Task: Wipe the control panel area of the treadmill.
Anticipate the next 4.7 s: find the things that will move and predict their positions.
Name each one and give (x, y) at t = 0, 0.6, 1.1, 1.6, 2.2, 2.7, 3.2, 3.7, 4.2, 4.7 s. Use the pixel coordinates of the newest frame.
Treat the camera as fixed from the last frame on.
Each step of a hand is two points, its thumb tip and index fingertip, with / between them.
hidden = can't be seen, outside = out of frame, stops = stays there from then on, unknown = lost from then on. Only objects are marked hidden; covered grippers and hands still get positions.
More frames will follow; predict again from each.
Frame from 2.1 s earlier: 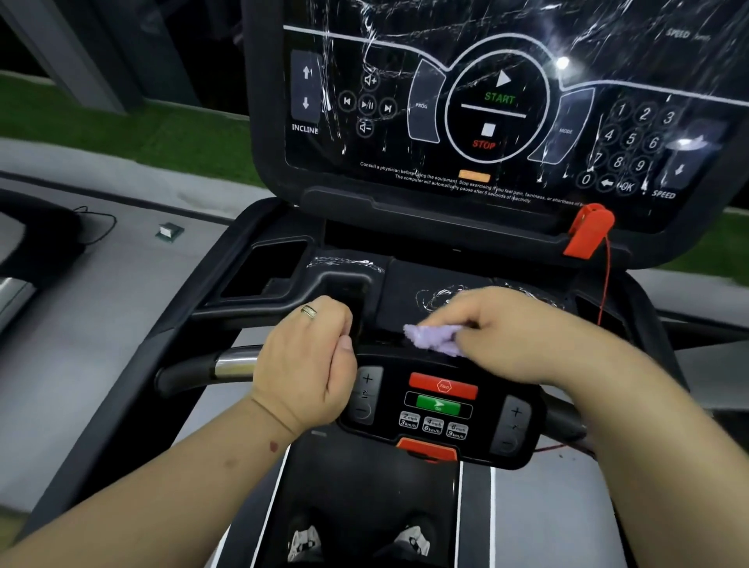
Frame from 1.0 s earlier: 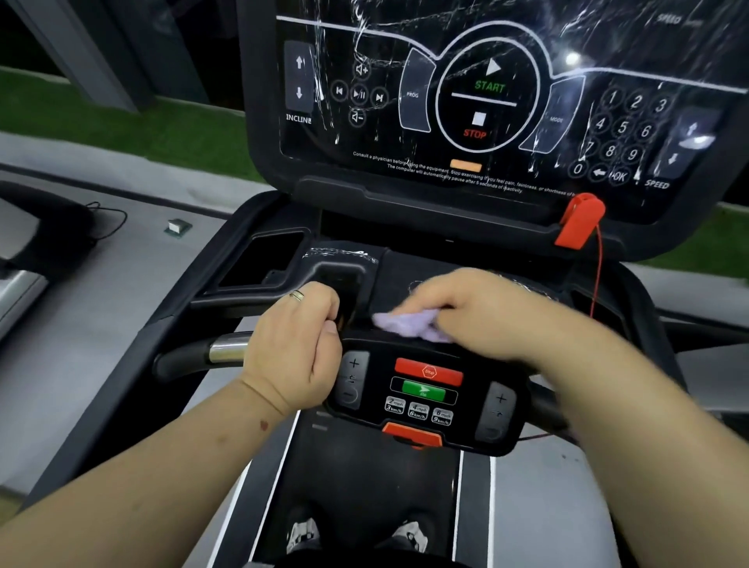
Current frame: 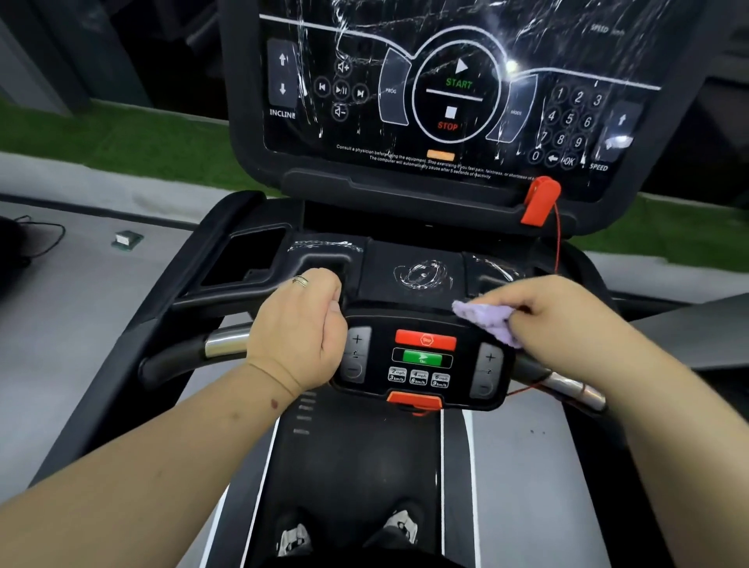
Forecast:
small purple cloth: (488, 319) (400, 304) (435, 265) (418, 278) (394, 290) (424, 279) (397, 267) (386, 269) (417, 264) (391, 263)
left hand: (329, 306)/(329, 307) (332, 303)/(334, 305) (369, 284)/(381, 277) (375, 290)/(378, 282) (377, 291)/(384, 288) (374, 291)/(379, 294) (371, 287)/(375, 281) (293, 283)/(256, 255) (297, 281)/(265, 254) (299, 283)/(270, 265)
right hand: (486, 315)/(473, 336) (423, 302)/(400, 312) (444, 274)/(432, 270) (430, 285)/(418, 290) (401, 294)/(393, 293) (436, 285)/(433, 292) (407, 273)/(404, 275) (404, 279)/(397, 273) (430, 278)/(417, 272) (411, 282)/(389, 269)

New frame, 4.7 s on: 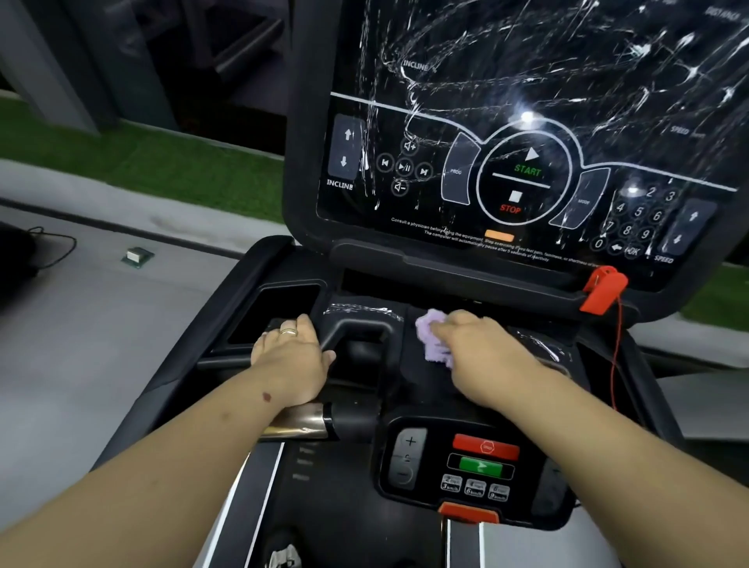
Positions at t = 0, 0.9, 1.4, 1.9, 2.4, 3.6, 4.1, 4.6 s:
small purple cloth: (433, 335) (476, 357) (480, 370) (457, 366) (497, 348) (380, 322) (351, 322) (357, 324)
right hand: (455, 359)/(430, 340) (499, 374)/(492, 372) (514, 384)/(499, 386) (498, 374)/(469, 373) (526, 371)/(493, 368) (409, 347)/(388, 328) (382, 340)/(367, 324) (388, 339)/(371, 323)

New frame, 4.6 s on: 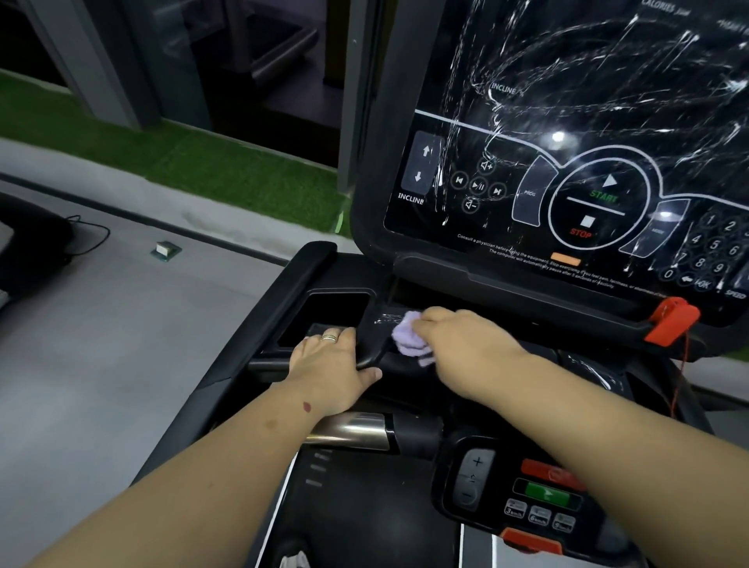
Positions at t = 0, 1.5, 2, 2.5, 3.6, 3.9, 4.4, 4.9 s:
small purple cloth: (410, 336) (369, 331) (388, 334) (387, 335) (444, 350) (454, 362) (443, 373) (464, 391)
left hand: (381, 367)/(355, 334) (382, 368)/(351, 346) stops
right hand: (442, 355)/(423, 337) (396, 341)/(368, 325) (417, 347)/(391, 330) (415, 349)/(387, 319) (466, 353)/(441, 338) (474, 368)/(445, 355) (466, 379)/(453, 387) (461, 393)/(478, 405)

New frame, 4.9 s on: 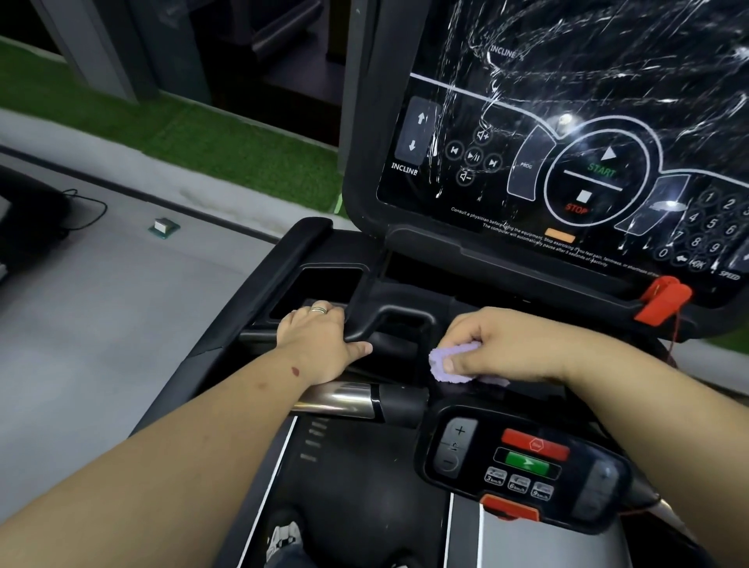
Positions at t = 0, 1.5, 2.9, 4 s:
small purple cloth: (452, 363) (396, 376) (462, 321) (543, 346)
left hand: (372, 342)/(345, 322) (370, 341)/(346, 317) (370, 341)/(346, 294) (475, 357)/(468, 308)
right hand: (448, 366)/(464, 378) (387, 380)/(393, 389) (487, 339)/(465, 337) (565, 379)/(549, 389)

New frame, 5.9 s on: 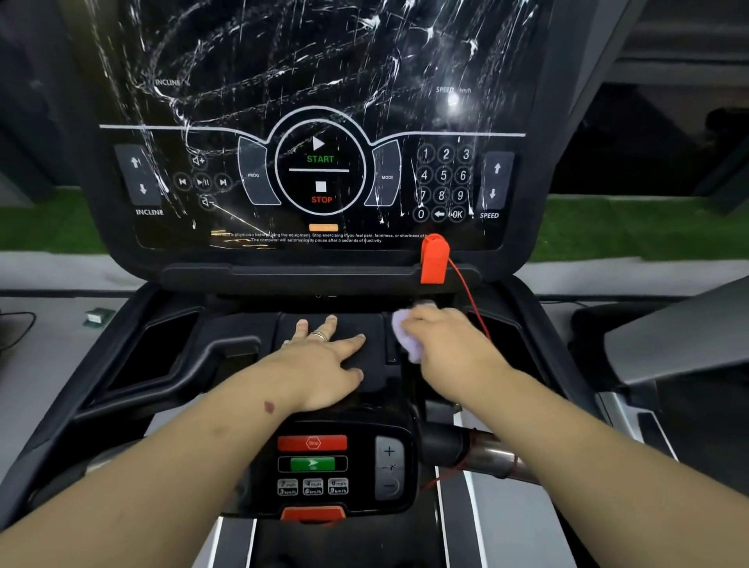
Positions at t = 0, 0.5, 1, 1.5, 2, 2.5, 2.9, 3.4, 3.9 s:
small purple cloth: (406, 333) (428, 334) (388, 333) (381, 333) (382, 343) (392, 365) (419, 335) (391, 330) (418, 336)
left hand: (360, 369)/(364, 330) (356, 370)/(364, 330) (356, 371)/(365, 330) (351, 370)/(362, 331) (350, 371)/(360, 333) (321, 370)/(360, 332) stops
right hand: (427, 352)/(416, 358) (446, 348)/(424, 349) (410, 353)/(392, 318) (412, 370)/(387, 308) (400, 347)/(391, 321) (409, 375)/(383, 377) (432, 349)/(409, 343) (416, 366)/(392, 362) (439, 365)/(427, 363)

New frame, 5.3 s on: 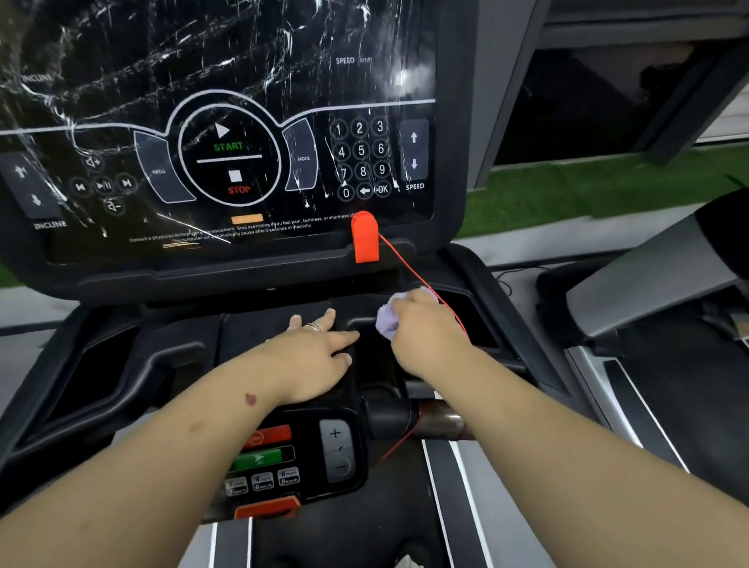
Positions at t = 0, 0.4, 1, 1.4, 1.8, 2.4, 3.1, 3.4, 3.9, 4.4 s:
small purple cloth: (390, 316) (375, 316) (354, 315) (327, 317) (285, 325) (264, 368) (129, 409) (195, 388) (184, 391) (267, 379)
left hand: (347, 353)/(360, 327) (345, 354)/(360, 327) (304, 347)/(315, 322) (240, 348)/(260, 332) (219, 353)/(231, 324) (208, 366)/(219, 322) (196, 383)/(214, 336) (193, 379)/(215, 333) stops

